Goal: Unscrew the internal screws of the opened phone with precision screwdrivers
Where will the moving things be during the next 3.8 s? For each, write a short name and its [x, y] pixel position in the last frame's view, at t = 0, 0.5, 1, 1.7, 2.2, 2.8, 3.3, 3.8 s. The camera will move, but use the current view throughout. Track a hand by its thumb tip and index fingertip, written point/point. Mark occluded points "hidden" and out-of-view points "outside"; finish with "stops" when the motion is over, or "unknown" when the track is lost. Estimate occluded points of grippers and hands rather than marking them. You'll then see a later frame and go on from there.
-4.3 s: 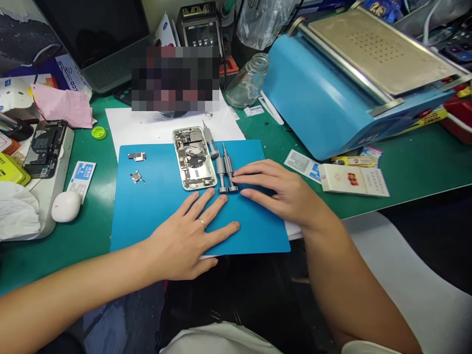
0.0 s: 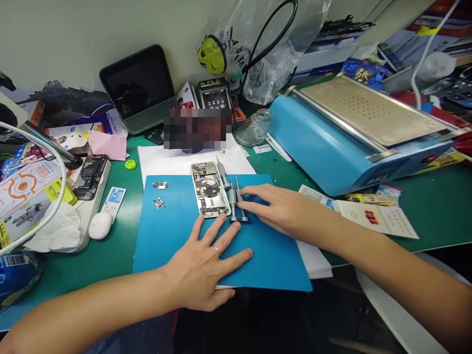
gray precision screwdriver: [240, 200] [265, 202] [225, 171] [229, 171] [223, 183] [226, 188] [222, 192] [218, 196]
left hand: [235, 294]/[254, 252] [236, 295]/[254, 252] [235, 294]/[253, 251] [221, 295]/[253, 252] [236, 296]/[253, 252] [235, 297]/[245, 240] stops
right hand: [256, 207]/[241, 205] [262, 201]/[250, 199] [222, 176]/[226, 154] [226, 182]/[241, 156] [224, 189]/[232, 169] [229, 191]/[228, 173] [227, 193]/[225, 176] [223, 197]/[221, 182]

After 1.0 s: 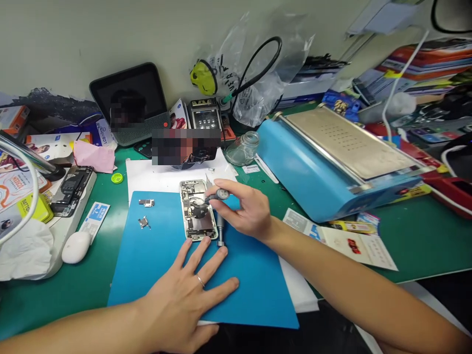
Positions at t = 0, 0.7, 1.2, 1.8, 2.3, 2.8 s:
gray precision screwdriver: [212, 198] [215, 199] [209, 210] [213, 215] [207, 221] [204, 225]
left hand: [219, 331]/[239, 282] [205, 331]/[239, 282] [220, 334]/[239, 283] [219, 334]/[231, 269] stops
right hand: [209, 202]/[212, 183] [213, 208]/[226, 188] [211, 215]/[217, 201] [216, 217]/[214, 202] [213, 220]/[210, 208] [210, 224]/[206, 214]

